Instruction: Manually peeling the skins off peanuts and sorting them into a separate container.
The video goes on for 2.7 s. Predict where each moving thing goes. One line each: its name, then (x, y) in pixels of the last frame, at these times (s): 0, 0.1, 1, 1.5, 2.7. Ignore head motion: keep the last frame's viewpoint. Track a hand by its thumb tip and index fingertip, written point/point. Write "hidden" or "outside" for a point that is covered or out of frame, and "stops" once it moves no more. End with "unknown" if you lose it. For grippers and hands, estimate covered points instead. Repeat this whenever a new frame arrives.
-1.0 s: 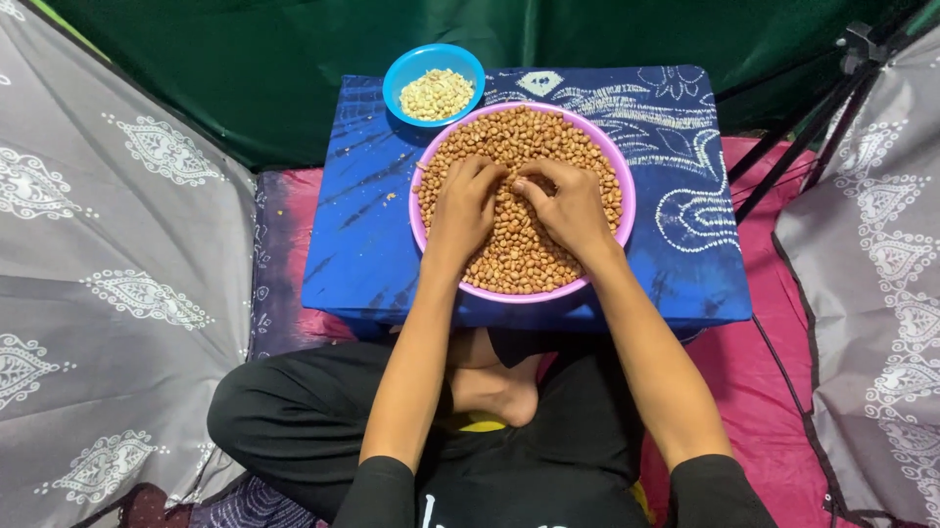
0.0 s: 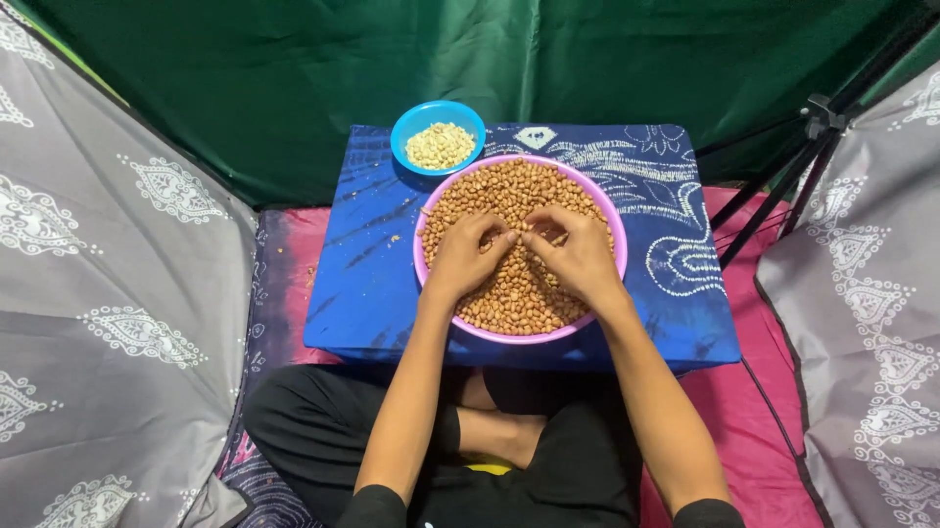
left hand: (511, 241)/(507, 237) (501, 225)/(507, 229) (503, 220)/(515, 202) (506, 194)/(537, 184) (501, 245)/(509, 239)
right hand: (527, 240)/(527, 220) (524, 250)/(520, 231) (532, 226)/(523, 207) (524, 234)/(517, 230) (533, 244)/(529, 242)

